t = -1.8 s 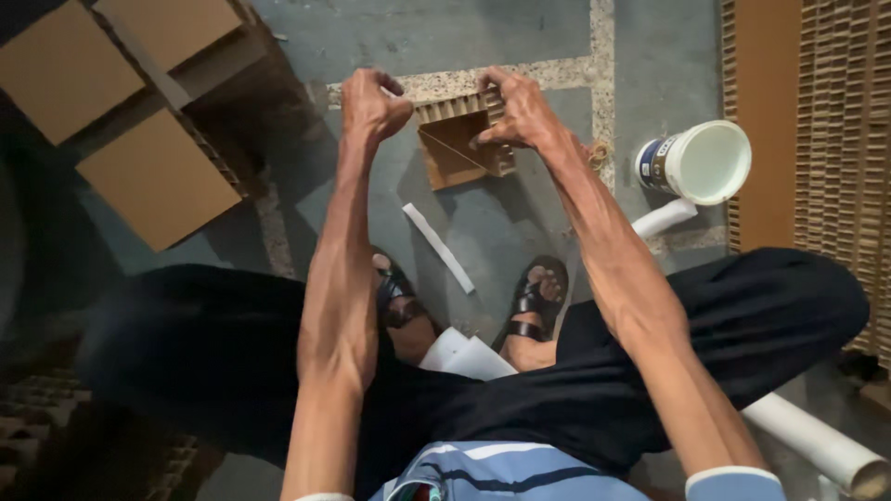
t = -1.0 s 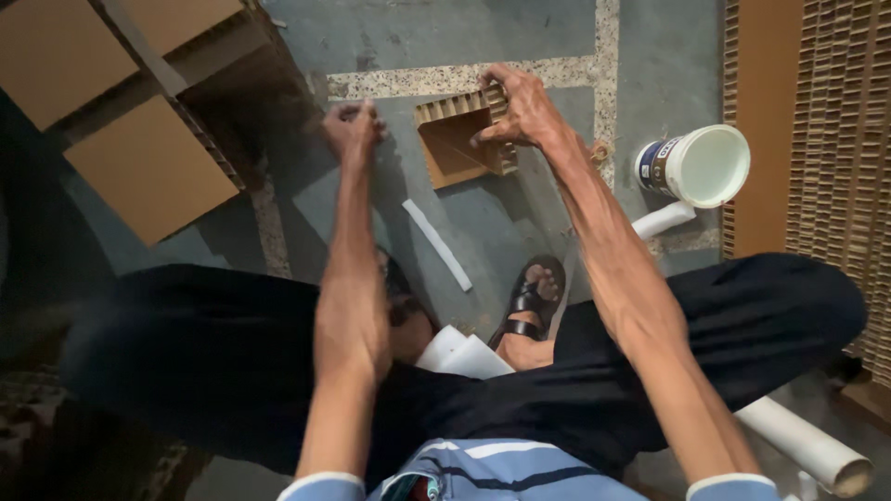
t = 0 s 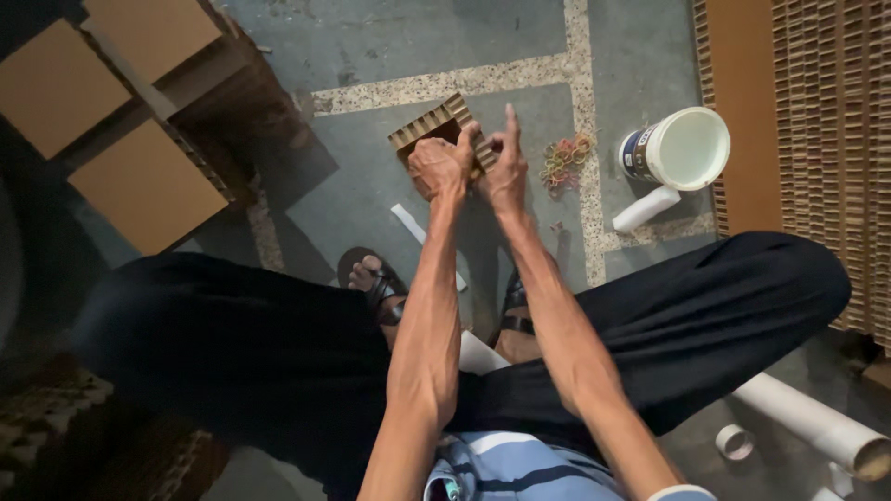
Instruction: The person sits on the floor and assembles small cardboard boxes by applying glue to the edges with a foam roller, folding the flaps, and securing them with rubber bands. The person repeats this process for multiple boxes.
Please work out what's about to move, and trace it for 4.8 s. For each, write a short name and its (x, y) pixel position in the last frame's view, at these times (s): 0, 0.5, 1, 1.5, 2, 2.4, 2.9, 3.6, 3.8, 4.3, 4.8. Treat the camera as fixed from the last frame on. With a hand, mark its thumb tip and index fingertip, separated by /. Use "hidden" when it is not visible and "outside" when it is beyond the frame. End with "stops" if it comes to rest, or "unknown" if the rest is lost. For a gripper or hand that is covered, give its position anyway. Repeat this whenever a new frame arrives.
honeycomb cardboard corner box: (440, 136) (441, 138) (404, 69) (396, 154) (413, 185) (419, 203) stops
long thin white foam strip: (422, 239) (422, 239) (422, 239) (508, 172) (477, 248) (483, 269) (489, 290) (482, 276) (505, 301) (492, 321) (498, 333)
yellow rubber band: hidden hidden hidden (405, 166) (417, 195) (437, 199) (444, 208) (446, 212) (457, 198) (436, 206) (439, 217)
left hand: (476, 122)/(455, 153) (481, 122)/(457, 136) (417, 103)/(396, 88) (355, 154)/(343, 142) (353, 184)/(369, 171) (395, 195)/(389, 176) (399, 199)/(392, 180) (399, 201)/(397, 180) (389, 198)/(388, 176) (385, 199)/(385, 175) (388, 204)/(390, 181)
right hand: (473, 148)/(517, 106) (474, 161)/(486, 152) (422, 216)/(436, 190) (500, 136)/(512, 127) (479, 191)/(480, 166) (479, 187)/(483, 172) (478, 190)/(479, 182) (476, 158)/(472, 149) (519, 154)/(515, 128) (488, 224)/(487, 201) (494, 234)/(492, 228)

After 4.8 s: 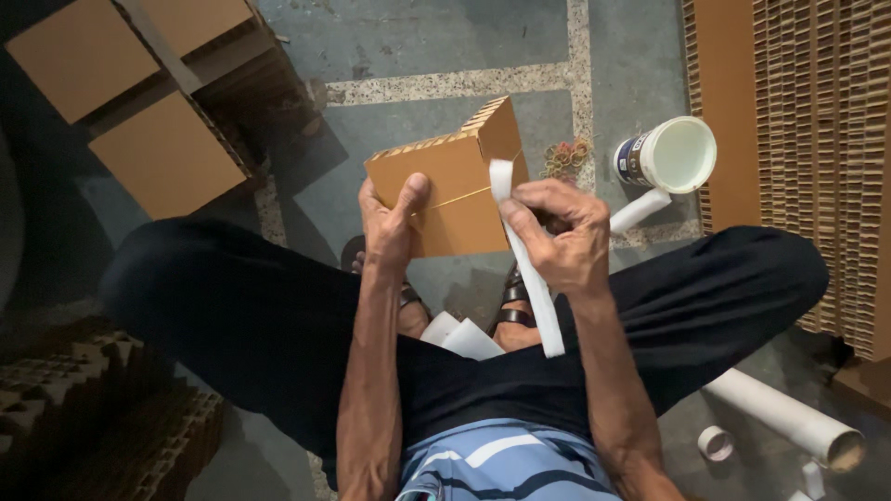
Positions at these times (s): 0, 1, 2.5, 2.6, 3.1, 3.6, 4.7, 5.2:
honeycomb cardboard corner box: (448, 185) (426, 172) (442, 209) (447, 212) (477, 230) stops
long thin white foam strip: (526, 259) (521, 258) (558, 245) (546, 242) (564, 248) (562, 253) (563, 279) (565, 254)
yellow rubber band: (459, 198) (438, 175) (460, 210) (468, 216) (502, 238) (497, 247) stops
left hand: (417, 179)/(416, 164) (386, 171)/(390, 158) (411, 197)/(397, 181) (423, 201)/(413, 189) (463, 217)/(448, 203) stops
right hand: (512, 206)/(510, 202) (497, 209)/(495, 198) (559, 194)/(559, 186) (550, 198)/(550, 188) (550, 191)/(552, 179) (550, 195)/(550, 188) (551, 218)/(554, 207) (556, 197)/(554, 187)

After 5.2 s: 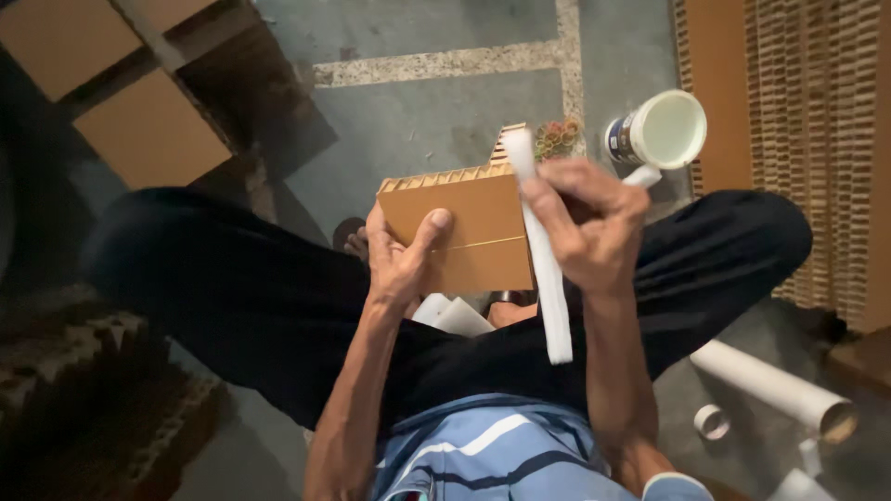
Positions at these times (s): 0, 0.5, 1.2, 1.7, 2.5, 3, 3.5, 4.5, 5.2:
honeycomb cardboard corner box: (458, 227) (455, 212) (459, 220) (456, 217) (456, 212) (460, 209) (473, 210) (463, 239) (463, 239)
long thin white foam strip: (543, 248) (552, 297) (551, 324) (566, 349) (554, 345) (565, 328) (564, 330) (535, 253) (545, 249)
left hand: (438, 214)/(425, 196) (406, 206)/(414, 189) (417, 210)/(418, 192) (408, 207)/(414, 190) (407, 210)/(415, 191) (402, 206)/(413, 188) (397, 205)/(431, 186) (436, 224)/(433, 209) (448, 221)/(438, 209)
right hand: (533, 189)/(532, 180) (547, 249)/(548, 233) (523, 274)/(528, 261) (537, 307)/(539, 287) (525, 295)/(527, 280) (553, 278)/(558, 263) (555, 286)/(561, 269) (526, 204)/(539, 173) (544, 205)/(546, 187)

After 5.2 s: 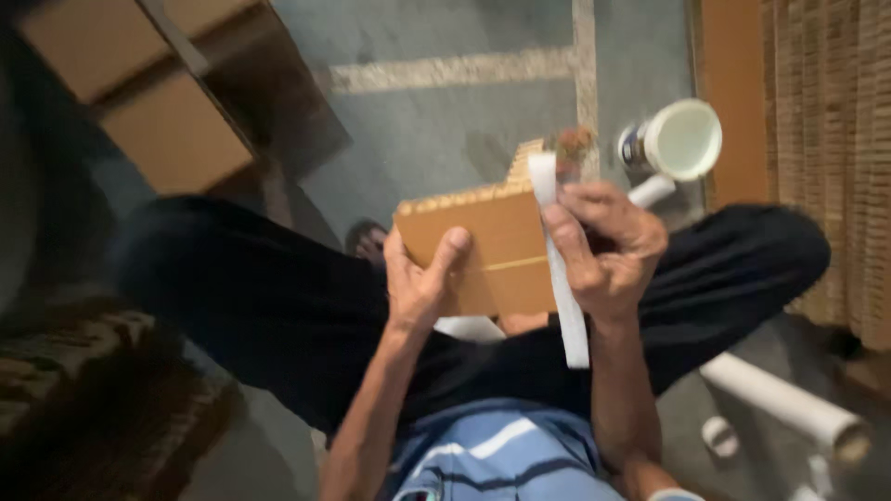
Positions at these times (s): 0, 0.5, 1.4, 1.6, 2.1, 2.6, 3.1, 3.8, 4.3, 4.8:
honeycomb cardboard corner box: (476, 250) (471, 231) (470, 229) (464, 231) (463, 231) stops
long thin white foam strip: (560, 263) (555, 252) (555, 243) (553, 247) stops
yellow rubber band: (507, 264) (495, 245) (492, 244) (488, 247) (488, 247) stops
left hand: (461, 233)/(451, 219) (456, 210)/(445, 195) (451, 212)/(440, 197) (448, 211)/(436, 196) (446, 215)/(435, 199) stops
right hand: (559, 218)/(561, 200) (549, 190)/(556, 162) (549, 186)/(549, 173) (544, 183)/(544, 168) (542, 187)/(543, 172) (540, 187)/(542, 174) (540, 190)/(540, 174) (539, 191)/(542, 173) (537, 192)/(539, 177) (535, 192)/(536, 177)

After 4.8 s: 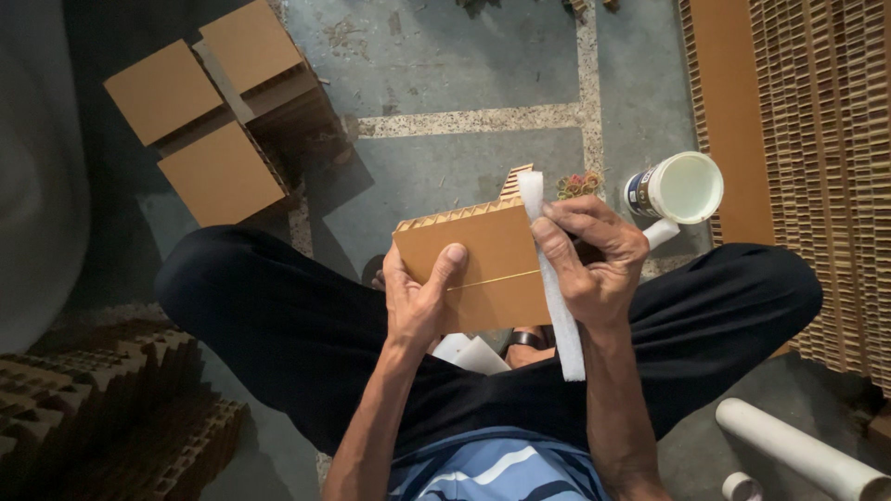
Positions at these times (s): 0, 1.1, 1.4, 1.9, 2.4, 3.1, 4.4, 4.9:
honeycomb cardboard corner box: (471, 263) (471, 250) (471, 246) (468, 245) (466, 246) (464, 244) (496, 210) (476, 188)
long thin white foam strip: (553, 277) (579, 297) (556, 317) (553, 326) (552, 333) (545, 330) (595, 297) (570, 307)
yellow rubber band: (494, 280) (492, 264) (489, 263) (484, 264) (483, 268) (479, 266) (493, 222) (469, 178)
left hand: (457, 249)/(447, 235) (435, 239)/(436, 226) (437, 236)/(435, 221) (434, 237)/(435, 223) (435, 236)/(435, 223) (431, 236)/(432, 225) (408, 214)/(445, 192) (392, 202)/(427, 181)
right hand: (541, 224)/(541, 210) (576, 242)/(579, 221) (551, 268)/(553, 244) (549, 281)/(554, 257) (543, 287)/(545, 274) (535, 286)/(538, 274) (629, 261)/(614, 244) (529, 293)/(535, 287)

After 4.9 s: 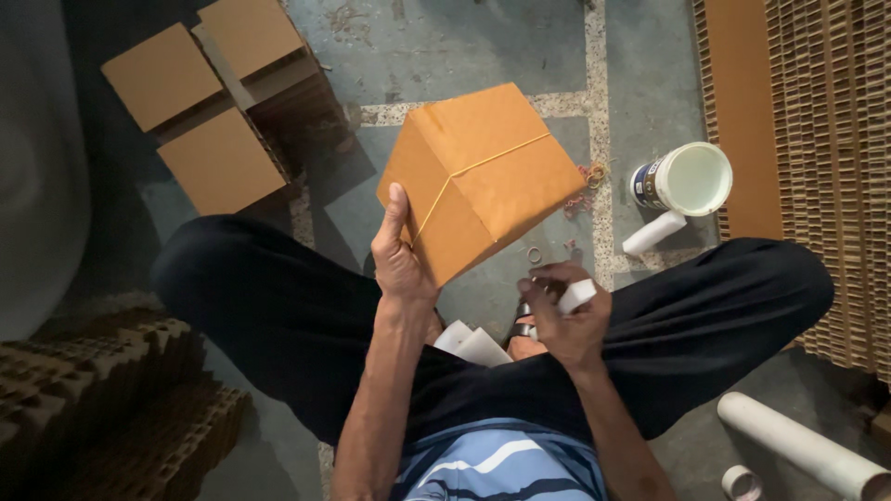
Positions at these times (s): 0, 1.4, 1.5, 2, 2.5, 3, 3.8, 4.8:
honeycomb cardboard corner box: (477, 178) (476, 237) (473, 244) (480, 262) (483, 271) stops
long thin white foam strip: (571, 299) (601, 246) (594, 241) (568, 229) (571, 231) (575, 219) (577, 213) (578, 207)
yellow rubber band: (471, 167) (498, 249) (498, 259) (505, 275) (509, 286) (513, 286) stops
left hand: (392, 191)/(428, 171) (443, 238)/(430, 220) (442, 241)/(433, 225) (451, 249)/(450, 235) (460, 256)/(457, 240) (464, 257)/(459, 237) stops
right hand: (529, 285)/(536, 279) (596, 225)/(600, 202) (600, 213)/(584, 205) (560, 238)/(569, 217) (559, 238)/(571, 222) (563, 224)/(576, 214) (567, 218)/(576, 208) (568, 214)/(579, 202)

